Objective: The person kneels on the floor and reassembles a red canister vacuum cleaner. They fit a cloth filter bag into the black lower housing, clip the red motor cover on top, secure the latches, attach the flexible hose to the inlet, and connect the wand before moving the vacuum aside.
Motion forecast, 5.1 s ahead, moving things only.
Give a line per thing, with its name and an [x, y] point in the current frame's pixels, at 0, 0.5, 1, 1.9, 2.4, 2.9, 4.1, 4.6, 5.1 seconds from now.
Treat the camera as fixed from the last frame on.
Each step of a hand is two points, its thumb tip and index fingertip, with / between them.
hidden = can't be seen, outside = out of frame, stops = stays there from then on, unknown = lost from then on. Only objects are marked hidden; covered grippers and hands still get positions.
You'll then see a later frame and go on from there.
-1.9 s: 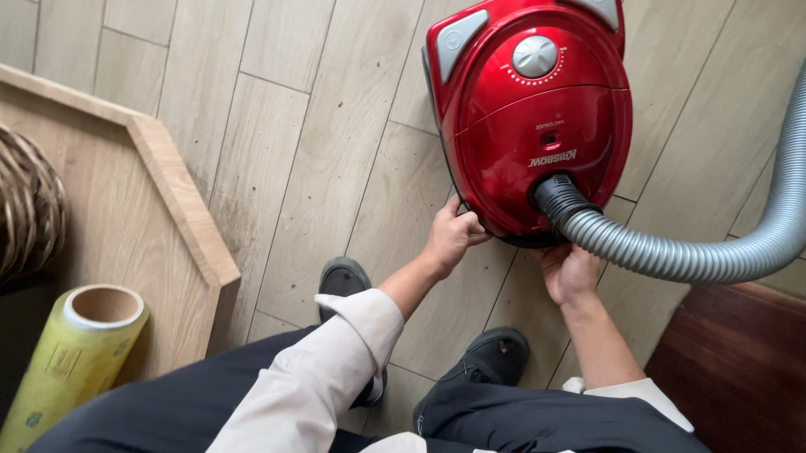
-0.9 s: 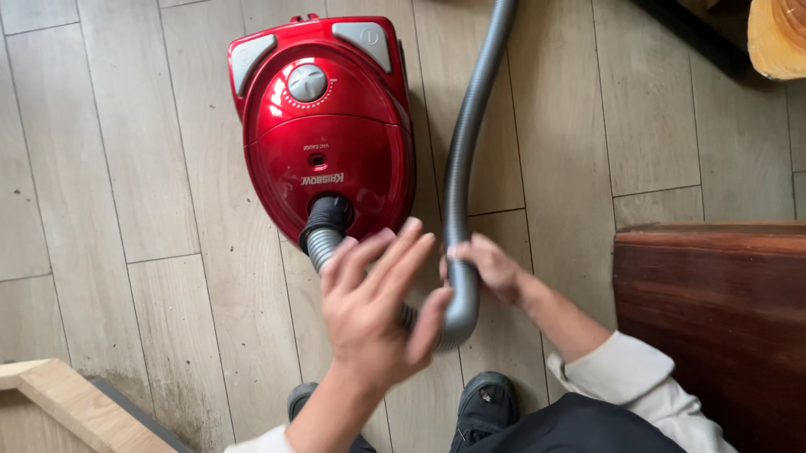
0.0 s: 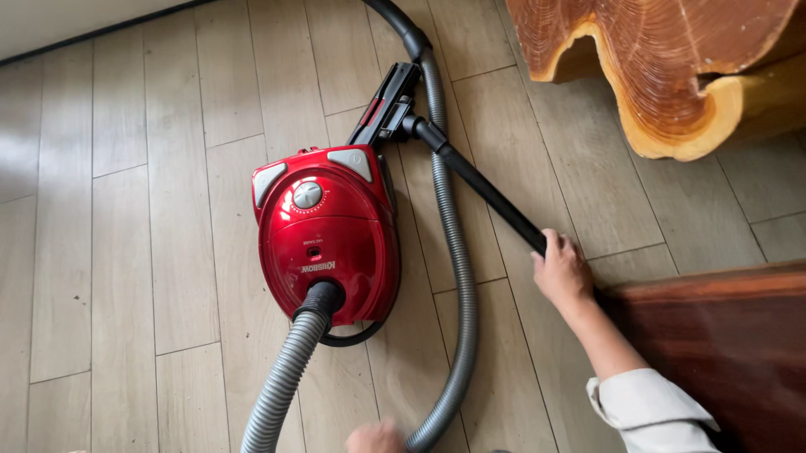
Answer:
red canister vacuum cleaner: [325, 237] [325, 237] [325, 237] [325, 237] [325, 237] [325, 237] [309, 231] [338, 254] [347, 263]
grey flexible hose with black handle: [451, 396] [491, 409] outside [205, 429] [157, 430] hidden [142, 358] stops
black wand with floor nozzle: [469, 174] [454, 229] [435, 252] [468, 230] [487, 209] [472, 194] stops
left hand: [415, 449]/[392, 397] [468, 433]/[463, 425] outside/[496, 428] [564, 423]/[511, 368] outside unknown
right hand: [527, 257]/[544, 229] [492, 302]/[484, 296] [462, 337]/[451, 322] [506, 306]/[499, 307] [540, 290]/[550, 274] [412, 325]/[416, 307] [317, 227]/[330, 182] [348, 203]/[359, 207] [280, 226]/[292, 240]

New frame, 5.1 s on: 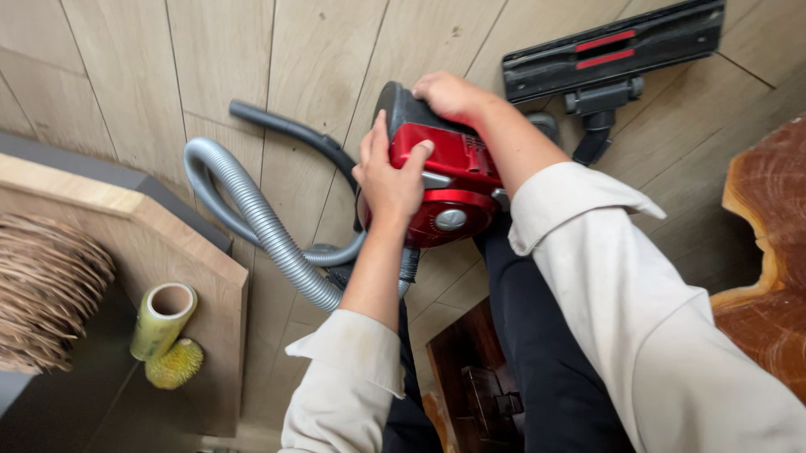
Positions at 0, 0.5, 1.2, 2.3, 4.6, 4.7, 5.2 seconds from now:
red canister vacuum cleaner: [435, 179] [453, 171] [411, 161] outside [424, 113] stops
black power cord with plug: hidden hidden [623, 227] outside outside outside outside
left hand: [428, 147]/[380, 113] [425, 119]/[384, 91] [521, 154]/[525, 70] unknown

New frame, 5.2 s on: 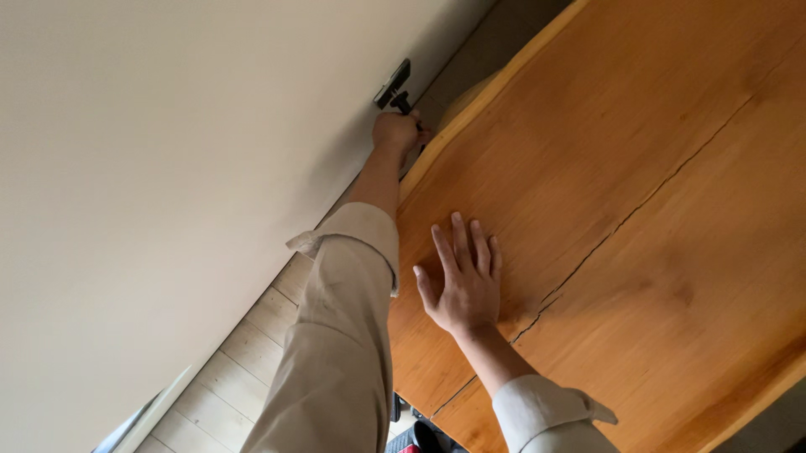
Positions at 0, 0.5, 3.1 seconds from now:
black power cord with plug: [417, 126] [422, 114] outside
left hand: [428, 97]/[431, 116] [426, 64]/[440, 74] outside
right hand: [419, 267]/[438, 223] [420, 266]/[439, 224] outside

